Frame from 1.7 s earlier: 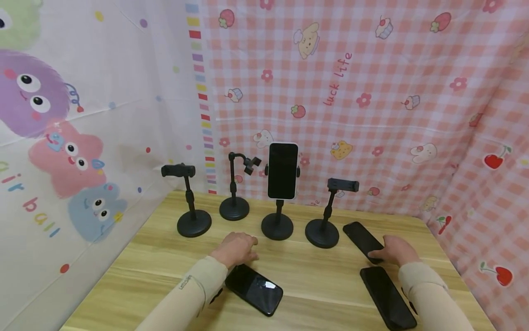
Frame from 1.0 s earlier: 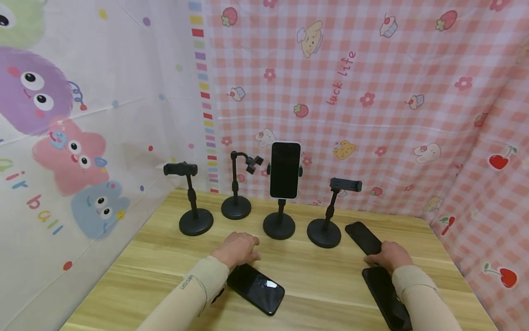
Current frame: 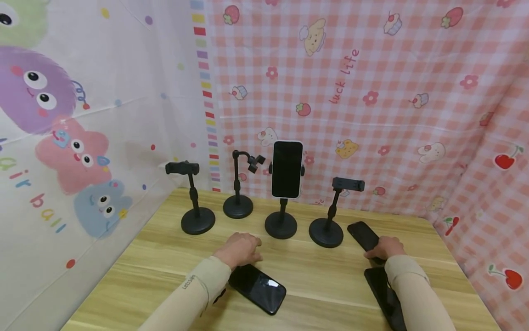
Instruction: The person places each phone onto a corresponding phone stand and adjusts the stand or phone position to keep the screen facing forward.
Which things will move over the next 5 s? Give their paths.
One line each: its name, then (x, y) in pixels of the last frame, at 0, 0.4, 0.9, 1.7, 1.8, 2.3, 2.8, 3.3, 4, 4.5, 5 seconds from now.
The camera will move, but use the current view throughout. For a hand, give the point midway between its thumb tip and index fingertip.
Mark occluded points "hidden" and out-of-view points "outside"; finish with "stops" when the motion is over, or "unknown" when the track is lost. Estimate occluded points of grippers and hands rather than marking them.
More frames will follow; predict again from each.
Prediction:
black smartphone: (368, 241) (367, 242) (367, 242) (369, 244) (370, 245) (371, 245) (377, 238) (376, 232) (376, 221) (382, 223) (382, 218)
left hand: (258, 250) (260, 252) (261, 251) (261, 250) (261, 250) (264, 250) (268, 249) (272, 247) (281, 244) (286, 240) (293, 235)
right hand: (366, 245) (367, 246) (367, 245) (367, 247) (367, 248) (368, 249) (372, 244) (371, 240) (367, 235) (370, 235) (370, 228)

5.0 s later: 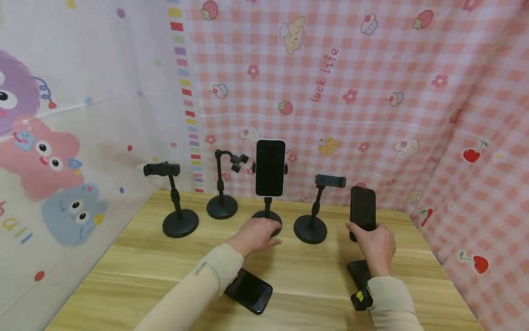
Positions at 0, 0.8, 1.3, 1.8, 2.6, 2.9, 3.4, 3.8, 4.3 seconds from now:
black smartphone: (363, 213) (366, 205) (365, 196) (358, 187) (341, 183) (339, 183) stops
left hand: (278, 233) (299, 211) (308, 198) (315, 186) (317, 179) (319, 183) (320, 187) stops
right hand: (352, 223) (353, 215) (352, 207) (348, 196) (330, 193) stops

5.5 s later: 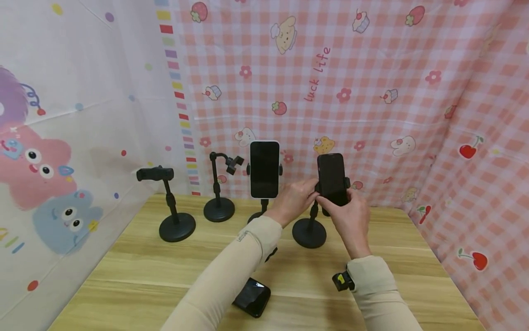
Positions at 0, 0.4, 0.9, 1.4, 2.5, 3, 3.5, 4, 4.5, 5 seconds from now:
black smartphone: (332, 183) (332, 182) (332, 182) (332, 182) (330, 182) (326, 181) (324, 182) (323, 184) (319, 186) (319, 187)
right hand: (324, 194) (324, 194) (325, 193) (326, 192) (337, 176) (331, 177) (327, 179) (326, 183) (321, 188) (322, 189)

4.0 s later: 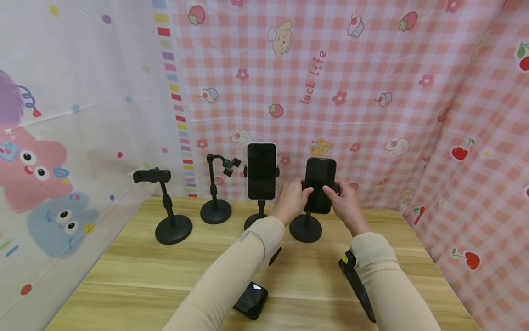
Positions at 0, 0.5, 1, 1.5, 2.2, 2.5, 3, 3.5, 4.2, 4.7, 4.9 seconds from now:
left hand: (305, 187) (302, 188) (302, 189) (303, 190) (303, 190) (303, 191) (304, 191) (304, 195) (300, 205) (294, 220) (292, 225)
right hand: (322, 184) (318, 189) (318, 190) (318, 190) (318, 190) (317, 190) (319, 191) (319, 191) (325, 201) (326, 213) (326, 219)

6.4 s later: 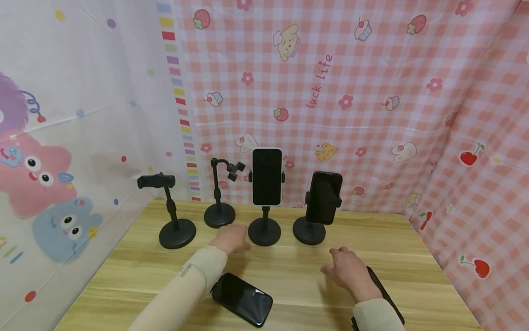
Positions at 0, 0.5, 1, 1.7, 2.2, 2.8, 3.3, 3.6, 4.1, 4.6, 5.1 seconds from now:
black phone stand with bent arm: (217, 194) (217, 194) (217, 194) (217, 194) (217, 194) (218, 194) (217, 198) (217, 204) (221, 213) (230, 223) (235, 230)
left hand: (247, 239) (232, 228) (224, 214) (218, 193) (220, 184) (219, 177) (218, 182) (215, 188) (219, 196) (226, 205) (234, 211)
right hand: (322, 256) (320, 266) (319, 272) (318, 274) (319, 276) (321, 274) (318, 274) (316, 274) stops

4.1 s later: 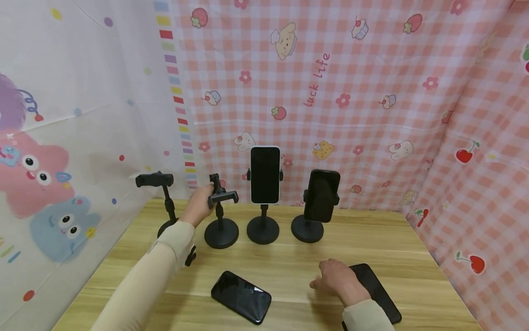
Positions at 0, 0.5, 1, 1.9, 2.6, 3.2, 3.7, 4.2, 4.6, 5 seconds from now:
black phone stand with bent arm: (220, 211) (228, 221) (233, 229) stops
left hand: (217, 195) (225, 204) (232, 210) (229, 205) (238, 210) (238, 208) (240, 206) (240, 201) (241, 196) (240, 194)

